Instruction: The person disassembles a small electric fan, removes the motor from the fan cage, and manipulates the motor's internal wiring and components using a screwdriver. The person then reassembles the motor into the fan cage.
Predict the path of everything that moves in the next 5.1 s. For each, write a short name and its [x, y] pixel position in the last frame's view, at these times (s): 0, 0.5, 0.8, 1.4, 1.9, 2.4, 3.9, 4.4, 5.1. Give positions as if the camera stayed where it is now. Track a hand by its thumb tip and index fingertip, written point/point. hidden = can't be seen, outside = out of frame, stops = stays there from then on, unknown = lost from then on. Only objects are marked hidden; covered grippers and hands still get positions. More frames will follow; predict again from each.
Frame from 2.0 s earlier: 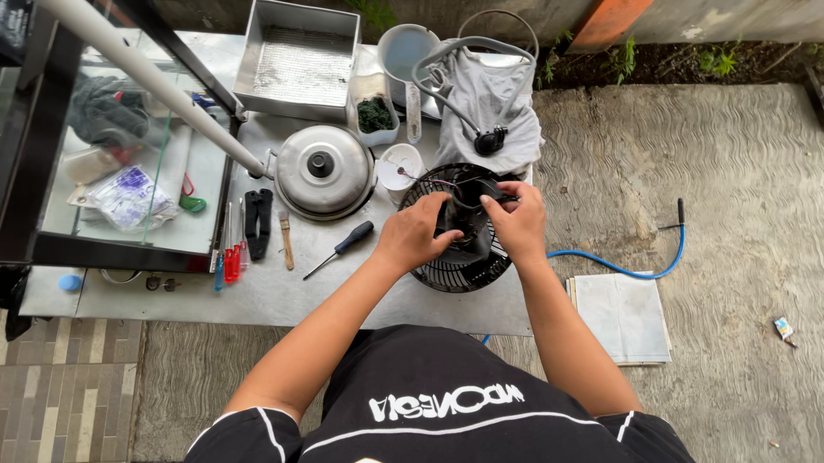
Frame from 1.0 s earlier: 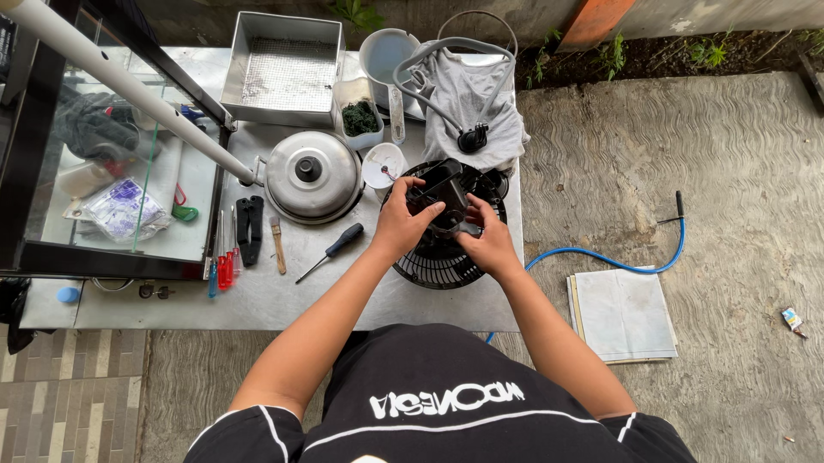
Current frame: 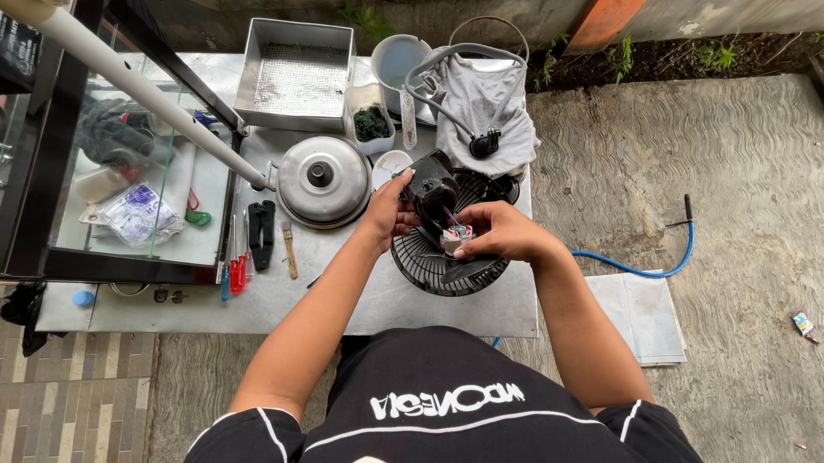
black plastic motor housing: [431, 188] [416, 193] [411, 189] [407, 207] stops
fan motor with black blades: [456, 242] [447, 246] [450, 247] [423, 234] [398, 218] [401, 217] [385, 258] [393, 248] [395, 246]
left hand: [407, 171]/[415, 185] [401, 171]/[410, 199] [394, 175]/[396, 187] [376, 204]/[393, 209] [374, 214]/[390, 215] [377, 209]/[390, 204] [369, 235]/[393, 233] [382, 228]/[379, 212] [384, 237]/[378, 205]
right hand: [461, 255]/[451, 226] [456, 263]/[437, 229] [459, 268]/[438, 231] [425, 248]/[424, 212] [425, 209]/[411, 203] [430, 211]/[421, 219] [400, 277]/[390, 233] [407, 268]/[405, 233] [408, 260]/[406, 232]

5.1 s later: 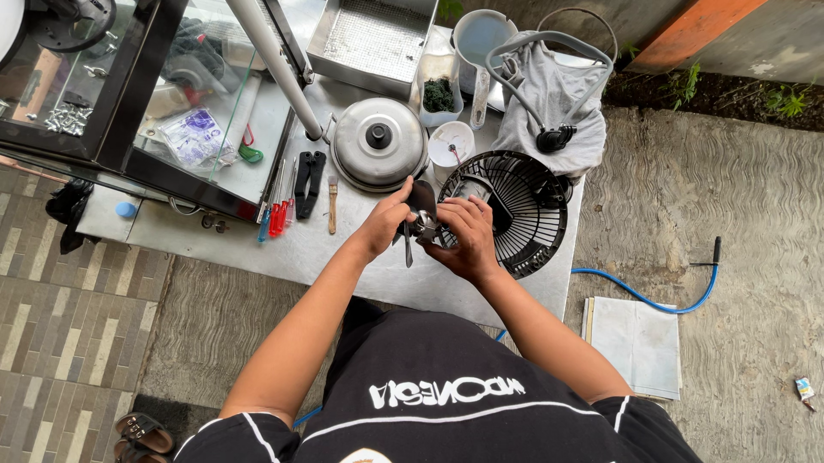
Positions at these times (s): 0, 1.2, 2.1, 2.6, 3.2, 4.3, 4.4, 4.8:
fan motor with black blades: [420, 224] [400, 232] [403, 240] [405, 233] [410, 229] [410, 222] stops
small wooden-handled brush: [332, 206] [332, 206] [332, 206] [351, 206] [420, 219] [417, 216] [416, 208] [416, 208]
left hand: [408, 213]/[409, 181] [383, 218]/[393, 219] [341, 227]/[325, 224] [349, 221]/[346, 225] [404, 220]/[406, 229] [399, 238]/[387, 204] stops
right hand: [426, 241]/[432, 213] [438, 239]/[436, 218] [420, 250]/[416, 233] [418, 246]/[417, 235] [419, 236]/[417, 223] [426, 220]/[421, 207] [424, 215]/[417, 202] [427, 215]/[422, 208]

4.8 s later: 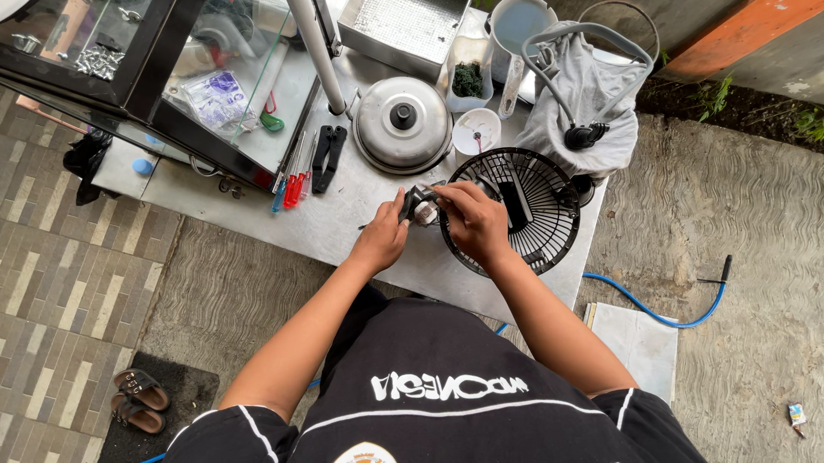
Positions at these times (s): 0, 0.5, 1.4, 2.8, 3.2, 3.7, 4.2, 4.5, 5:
fan motor with black blades: [421, 208] [419, 206] [421, 208] [415, 199] [416, 195] [417, 194] [406, 196] [393, 199] [389, 200]
small wooden-handled brush: [433, 192] [433, 202] [434, 198] [419, 198] [432, 210] [424, 214] [411, 206] [391, 192] [369, 224]
left hand: [407, 225]/[399, 188] [404, 228]/[407, 188] [402, 226]/[406, 192] [374, 181]/[411, 189] [377, 180]/[406, 188] [376, 179]/[404, 187] [373, 182]/[396, 196] [364, 185]/[382, 201] [366, 192]/[373, 200]
right hand: [440, 202]/[437, 194] [433, 219]/[425, 207] [443, 207]/[439, 197] [433, 217]/[426, 206] [430, 214]/[425, 205] [429, 216]/[427, 203] [414, 211]/[412, 199] [400, 208]/[398, 196] [375, 220]/[375, 214]

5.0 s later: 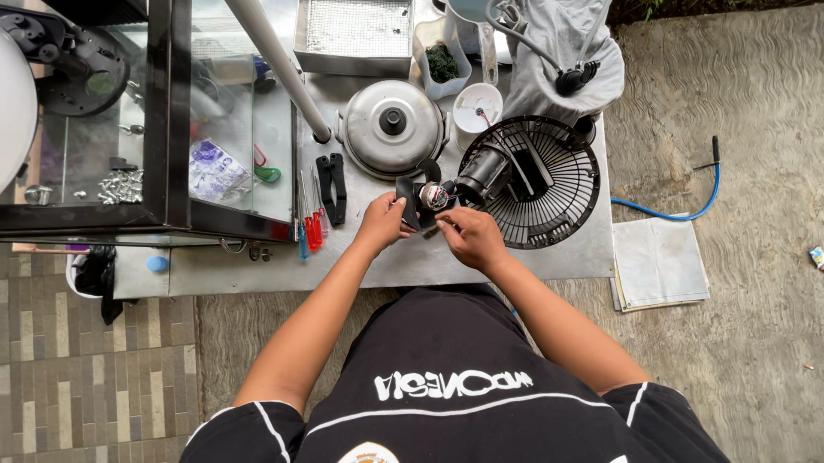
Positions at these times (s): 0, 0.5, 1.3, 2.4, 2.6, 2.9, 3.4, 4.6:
small wooden-handled brush: [436, 226] [434, 202] [422, 213] [435, 177] [439, 155] [437, 184] [440, 188] [454, 182]
left hand: [404, 199]/[411, 204] [402, 199]/[409, 199] [397, 213]/[408, 195] [408, 206]/[402, 181] [408, 206]/[403, 180] [408, 207]/[405, 181] [408, 208]/[406, 183] [407, 210]/[405, 193]
right hand: [441, 221]/[439, 215] [445, 216]/[438, 207] [428, 208]/[426, 206] [439, 168]/[442, 166] [447, 157]/[447, 156] [445, 180]/[441, 179] [448, 183]/[442, 183] [459, 167]/[459, 167]

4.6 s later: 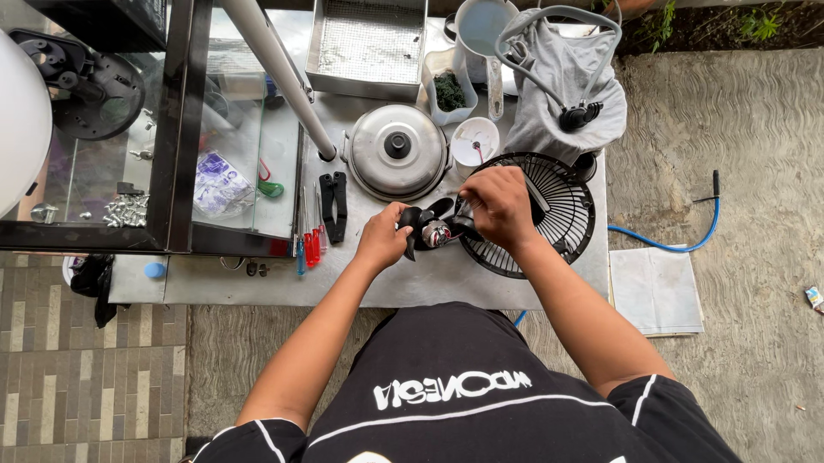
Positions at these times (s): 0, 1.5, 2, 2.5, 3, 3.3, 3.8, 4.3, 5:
small wooden-handled brush: [460, 208] [445, 203] [433, 203] [429, 207] [456, 196] [443, 195] [433, 200] [425, 203] [451, 211]
left hand: [410, 230]/[409, 213] [404, 230]/[400, 213] [403, 231]/[399, 213] [405, 230]/[402, 214] [403, 231]/[398, 212] [402, 230]/[397, 212] [402, 232]/[396, 215] [404, 231]/[397, 214] [429, 225]/[421, 208]
right hand: [465, 194]/[465, 194] [452, 196]/[453, 196] [443, 200]/[440, 198] [439, 202]/[437, 200] [460, 182]/[461, 183] [450, 195]/[444, 192] [443, 201]/[439, 199] [438, 225]/[436, 219] [460, 225]/[456, 220]

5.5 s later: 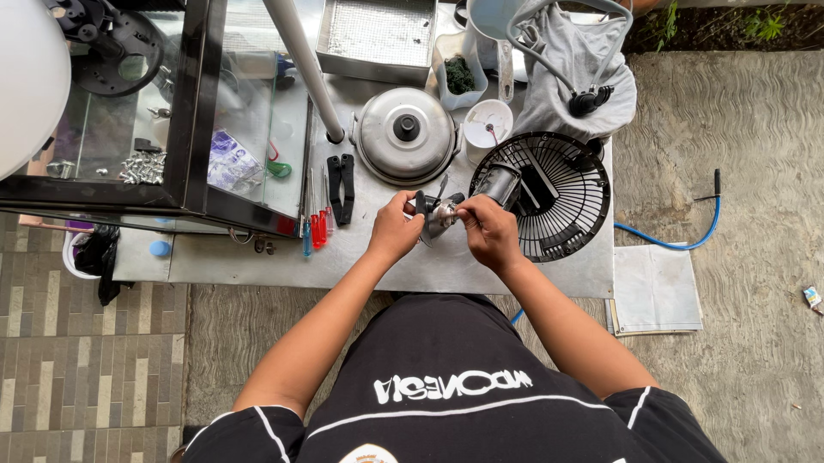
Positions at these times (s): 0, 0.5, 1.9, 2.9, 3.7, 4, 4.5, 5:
fan motor with black blades: [438, 212] [437, 210] [451, 205] stops
left hand: [420, 215]/[418, 196] [419, 214]/[416, 194] [437, 218]/[439, 191] stops
right hand: [457, 208]/[458, 206] [457, 210]/[457, 209] [467, 213]/[465, 208] [474, 209]/[470, 205] [468, 213]/[458, 214] [465, 207]/[458, 212] [467, 203]/[462, 204] [471, 203]/[465, 204]

